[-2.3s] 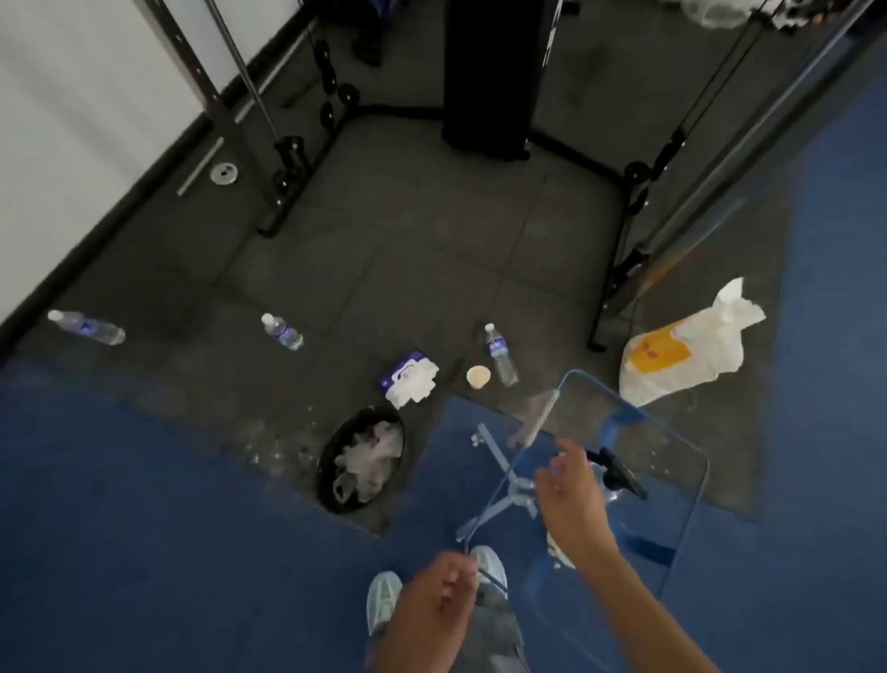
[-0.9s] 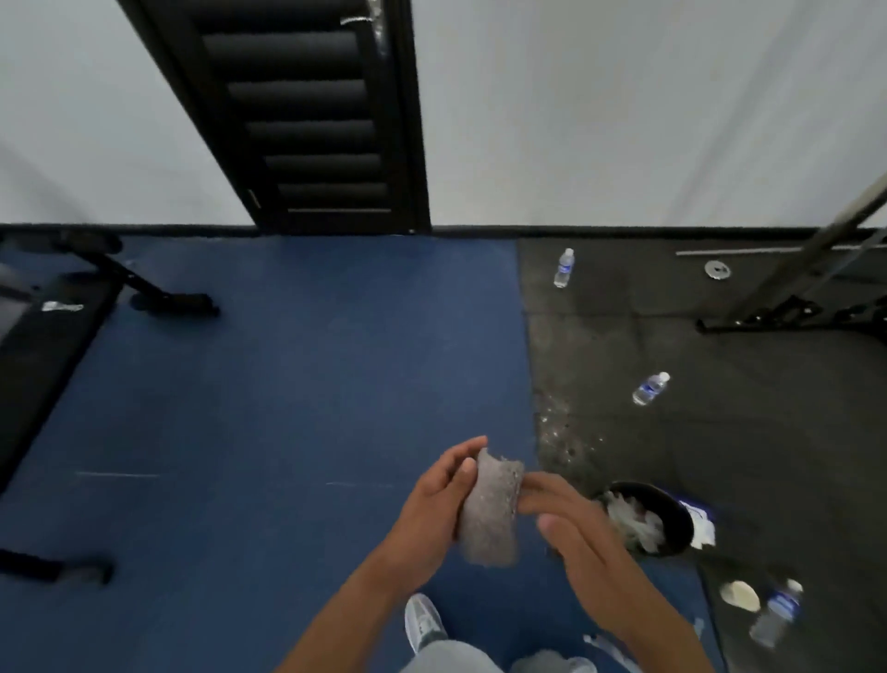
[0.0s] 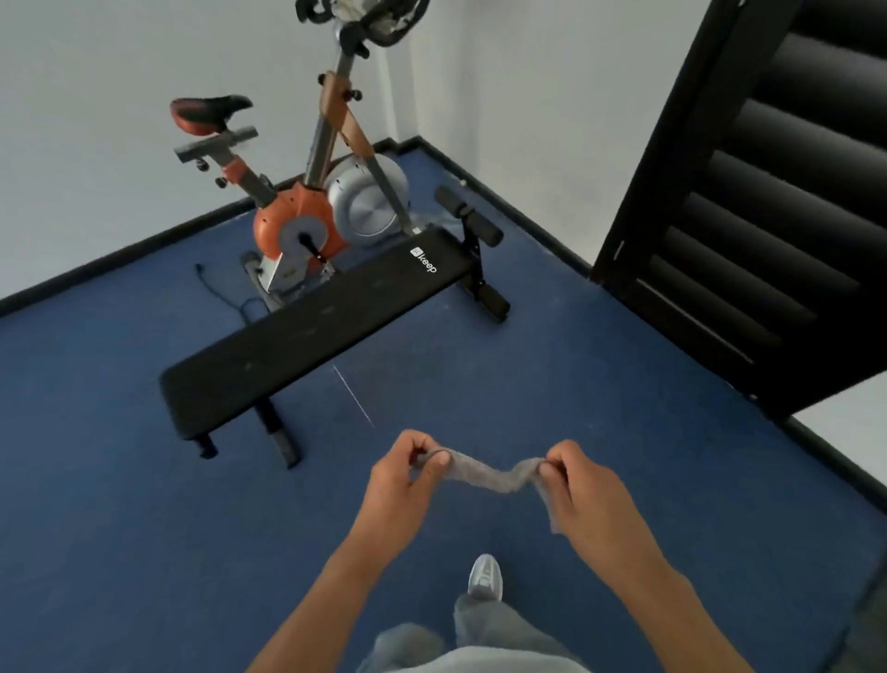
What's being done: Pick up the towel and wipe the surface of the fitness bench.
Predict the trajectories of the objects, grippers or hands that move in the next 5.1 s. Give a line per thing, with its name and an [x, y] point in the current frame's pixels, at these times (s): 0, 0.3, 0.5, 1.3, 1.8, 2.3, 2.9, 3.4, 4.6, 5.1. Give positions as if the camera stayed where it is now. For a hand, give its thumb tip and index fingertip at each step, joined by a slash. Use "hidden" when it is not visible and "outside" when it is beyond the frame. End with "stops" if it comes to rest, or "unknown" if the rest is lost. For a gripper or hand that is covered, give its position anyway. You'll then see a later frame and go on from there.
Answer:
small gray towel: [495, 476] [445, 343] [424, 281] [406, 197] [440, 239] [438, 256] [446, 245] [446, 247] [425, 274] [410, 285]
left hand: [444, 453]/[438, 463] [410, 330]/[405, 335] [423, 294]/[418, 291] [402, 205]/[400, 198] [402, 272]/[387, 273] [403, 286]/[370, 297] stops
right hand: [545, 464]/[550, 484] [476, 337]/[481, 344] [434, 280]/[438, 284] [405, 207]/[399, 196] [446, 244]/[444, 234] [444, 259]/[441, 253] [450, 246]/[449, 243] [451, 247]/[449, 245] [432, 272]/[427, 270] [415, 286]/[410, 282]

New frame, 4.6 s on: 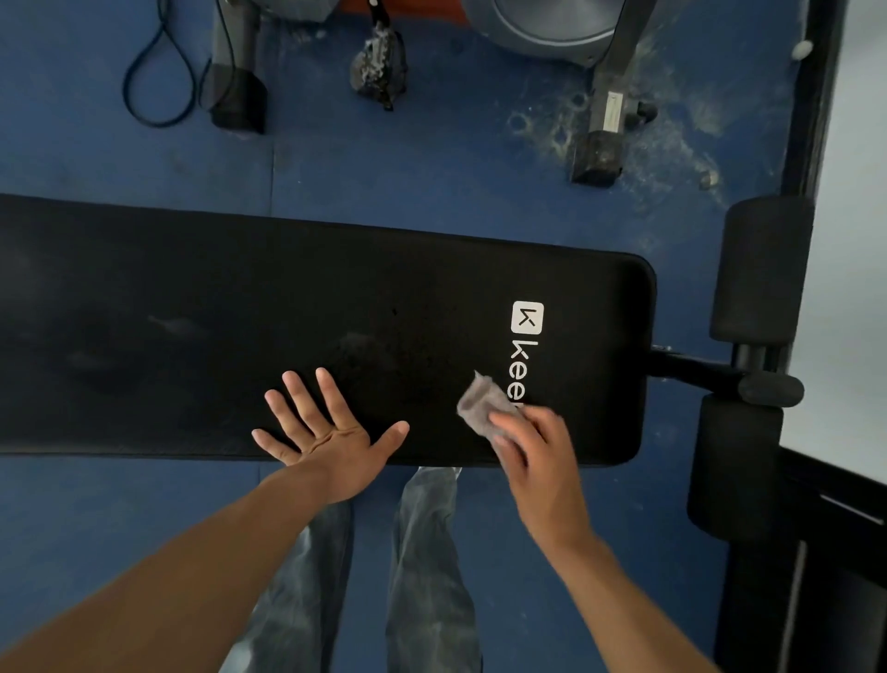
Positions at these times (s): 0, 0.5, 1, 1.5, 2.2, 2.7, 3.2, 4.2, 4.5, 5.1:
small gray towel: [486, 407] [421, 429] [463, 285] [550, 325] [490, 319] [360, 408] [419, 248] [317, 399] [339, 226] [339, 311]
left hand: [413, 417]/[318, 371] [405, 419]/[310, 371] [346, 452]/[287, 396] [237, 441]/[145, 390] [251, 426]/[140, 376] [252, 424]/[141, 372] [257, 423]/[143, 370] [248, 430]/[139, 377] [217, 432]/[143, 380] [30, 426]/outside
right hand: [500, 435]/[497, 413] [425, 457]/[423, 432] [473, 316]/[471, 296] [549, 340]/[563, 323] [504, 335]/[503, 315] [378, 436]/[373, 417] [423, 263]/[430, 245] [335, 416]/[329, 396] [355, 244]/[351, 215] [344, 330]/[347, 302]

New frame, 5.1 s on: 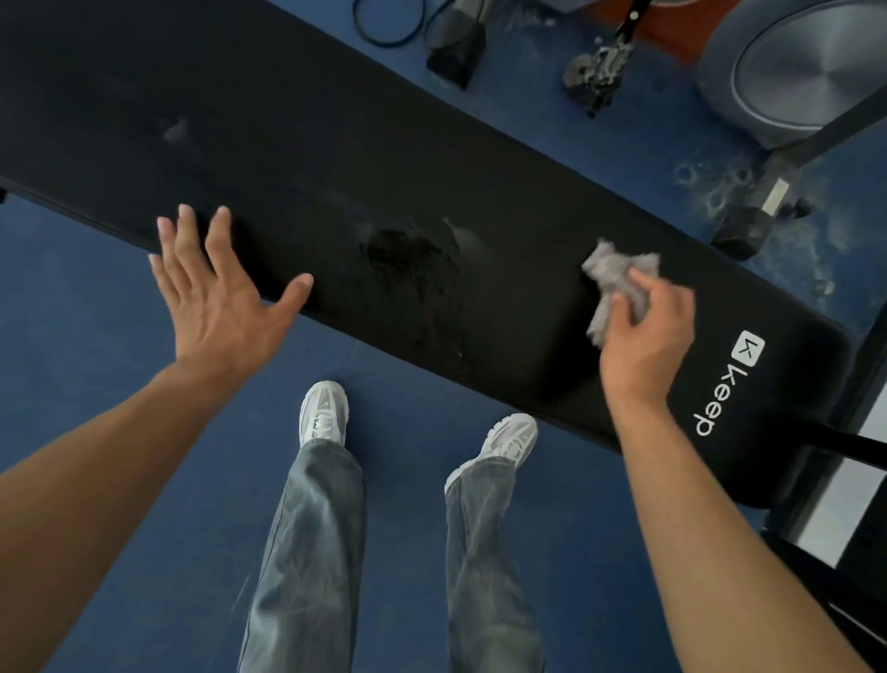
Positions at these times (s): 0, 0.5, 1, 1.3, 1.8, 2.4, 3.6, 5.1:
small gray towel: [617, 280] [442, 364] [507, 188] [469, 311] [463, 207] [470, 324] [516, 154] [505, 272]
left hand: [305, 277]/[217, 211] [335, 283]/[235, 209] [341, 283]/[244, 209] [341, 278]/[239, 200] [338, 276]/[243, 205] [343, 274]/[245, 203] [172, 222]/[87, 136] [195, 210]/[86, 104]
right hand: [617, 300]/[628, 276] [463, 386]/[451, 368] [506, 210]/[511, 189] [479, 336]/[481, 314] [464, 241]/[466, 222] [457, 351]/[465, 328] [519, 177]/[531, 156] [494, 288]/[510, 276]

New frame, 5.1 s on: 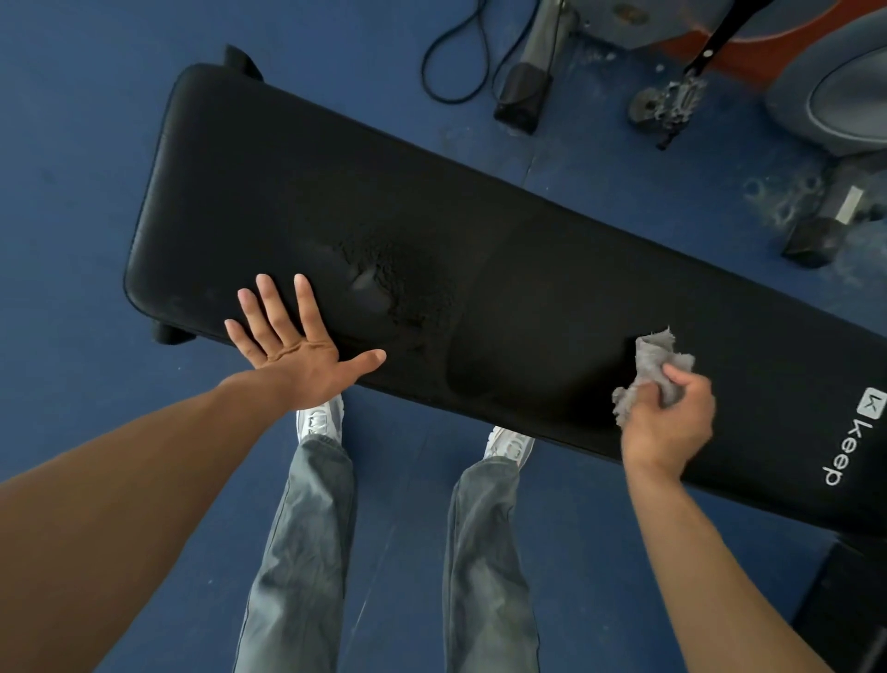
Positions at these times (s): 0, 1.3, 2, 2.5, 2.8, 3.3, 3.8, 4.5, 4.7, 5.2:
small gray towel: [654, 368] [454, 348] [387, 325] [403, 349] [410, 253] [314, 341] [376, 355] [249, 244] [267, 327] [260, 98]
left hand: [393, 351]/[300, 274] [389, 350]/[296, 273] [370, 356]/[299, 279] [238, 306]/[163, 233] [286, 340]/[179, 234] [287, 352]/[184, 235] [282, 350]/[184, 235] [239, 333]/[163, 246] [217, 337]/[128, 251] [221, 339]/[136, 253]
right hand: [646, 384]/[659, 371] [478, 371]/[465, 360] [405, 355]/[395, 339] [396, 378]/[400, 357] [422, 278]/[420, 256] [339, 362]/[326, 352] [377, 384]/[376, 363] [268, 277]/[253, 255] [291, 357]/[274, 339] [270, 129]/[273, 104]

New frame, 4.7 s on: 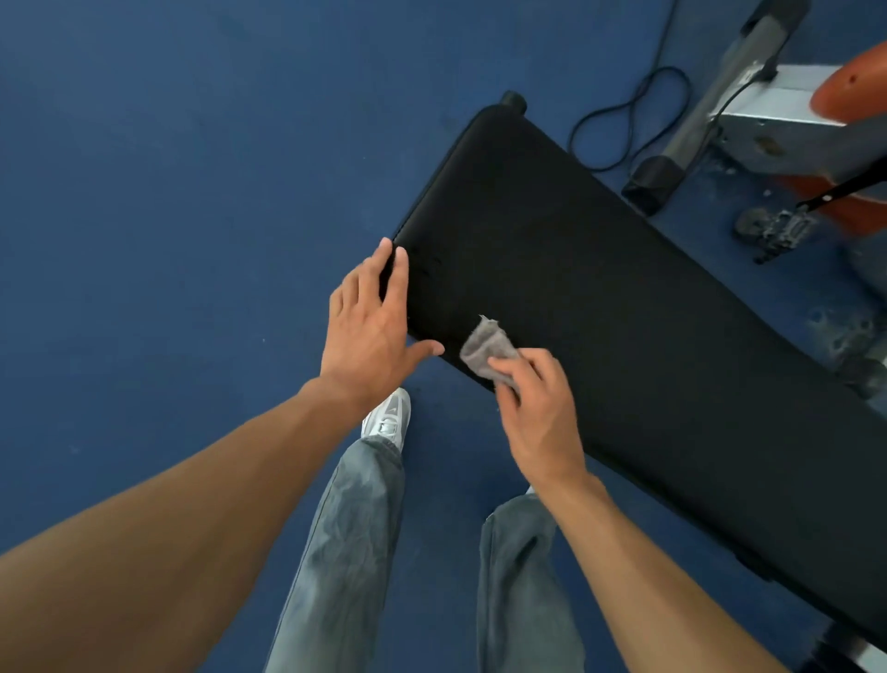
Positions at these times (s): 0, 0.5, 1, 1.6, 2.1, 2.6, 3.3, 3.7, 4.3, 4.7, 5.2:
small gray towel: [488, 350] [560, 155] [632, 316] [520, 225] [392, 283] [500, 85] [437, 152] [370, 207] [370, 214] [589, 163] [592, 162]
left hand: [438, 347]/[394, 249] [439, 349]/[396, 252] [445, 345]/[397, 249] [410, 342]/[393, 249] [357, 288]/[375, 255] [343, 276]/[374, 248] [345, 224]/[383, 238] [336, 223]/[380, 242] [349, 226]/[378, 272] [470, 210]/[459, 147] [532, 167]/[522, 94]
right hand: [504, 383]/[495, 363] [559, 182]/[567, 162] [629, 340]/[640, 323] [524, 255]/[526, 229] [406, 317]/[389, 288] [508, 111]/[511, 84] [452, 129]/[451, 123] [399, 233]/[373, 222] [398, 231]/[373, 222] [605, 168]/[605, 154] [594, 166]/[594, 163]

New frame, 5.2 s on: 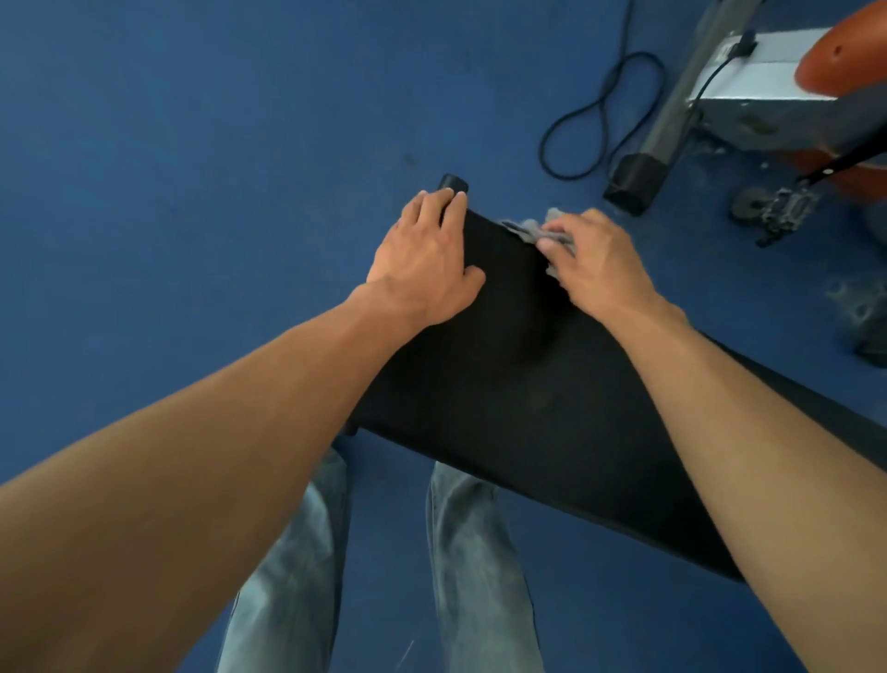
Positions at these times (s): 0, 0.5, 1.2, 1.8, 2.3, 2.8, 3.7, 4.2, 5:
small gray towel: [542, 235] [543, 234] [721, 321] [796, 362] [739, 333] outside outside outside outside
left hand: [475, 264]/[456, 188] [498, 270]/[495, 207] [643, 375]/[668, 311] [642, 367]/[667, 310] [671, 360]/[661, 319] [829, 453]/[839, 402] [884, 481]/outside [881, 492]/outside [851, 479]/outside
right hand: [543, 242]/[545, 232] [555, 234]/[552, 235] [733, 340]/[723, 337] [816, 378]/[803, 375] [756, 351]/[745, 343] outside outside outside outside

